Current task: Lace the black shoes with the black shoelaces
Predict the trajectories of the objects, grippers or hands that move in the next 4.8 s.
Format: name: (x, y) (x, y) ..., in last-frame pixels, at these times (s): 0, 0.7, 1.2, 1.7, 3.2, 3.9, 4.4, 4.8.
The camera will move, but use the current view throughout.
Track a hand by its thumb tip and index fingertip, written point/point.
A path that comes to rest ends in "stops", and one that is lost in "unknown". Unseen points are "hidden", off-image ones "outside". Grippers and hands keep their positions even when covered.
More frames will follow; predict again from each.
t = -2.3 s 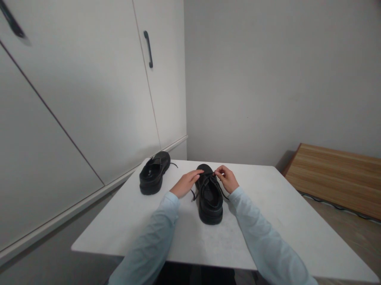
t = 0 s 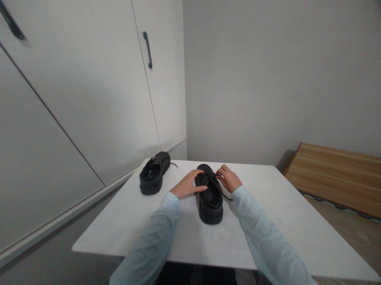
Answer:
right hand: (217, 176)/(215, 176) (220, 172)/(221, 173) (223, 166)/(224, 170) (221, 167)/(223, 170) (222, 171)/(223, 171) (230, 163)/(232, 165) (221, 166)/(222, 169) (223, 166)/(224, 168)

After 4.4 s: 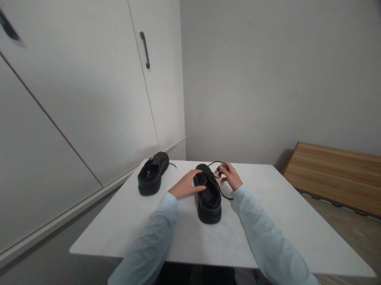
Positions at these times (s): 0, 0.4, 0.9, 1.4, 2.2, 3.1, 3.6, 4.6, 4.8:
black shoelace: (217, 173) (219, 174) (218, 177) (216, 176) (206, 175) stops
left hand: (205, 188)/(204, 172) (205, 188)/(204, 172) (205, 188)/(204, 172) (198, 176)/(198, 170) (198, 175)/(198, 176) (200, 175)/(199, 173) (198, 173)/(197, 172) (197, 177)/(196, 174) (195, 177)/(196, 174)
right hand: (219, 166)/(221, 169) (222, 166)/(223, 168) (224, 174)/(221, 162) (209, 181)/(210, 169) (208, 184)/(209, 172) stops

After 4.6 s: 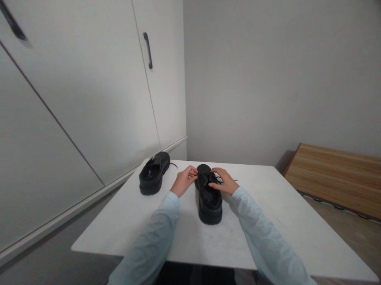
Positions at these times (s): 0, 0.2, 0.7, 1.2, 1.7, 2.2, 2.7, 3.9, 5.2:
black shoelace: (205, 174) (205, 174) (204, 174) (204, 174) (203, 174) (200, 173) (197, 171) (197, 170) (206, 172)
left hand: (198, 178)/(197, 174) (196, 177)/(197, 174) (193, 171)/(192, 168) (194, 170)/(191, 167) (198, 178)/(196, 172) (194, 173)/(194, 169) (190, 167)/(187, 164) (188, 165)/(185, 163) (203, 176)/(202, 173)
right hand: (209, 185)/(209, 173) (209, 185)/(210, 173) (209, 184)/(210, 173) (210, 185)/(210, 173) (209, 185)/(210, 172) (209, 185)/(211, 172) (210, 185)/(212, 172) (210, 185)/(212, 172) (207, 182)/(208, 163)

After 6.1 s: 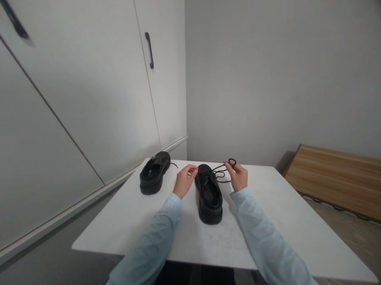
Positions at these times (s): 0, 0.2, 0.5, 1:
right hand: (226, 163)/(224, 162) (235, 160)/(233, 160) (242, 159)/(240, 159) (219, 170)/(217, 170)

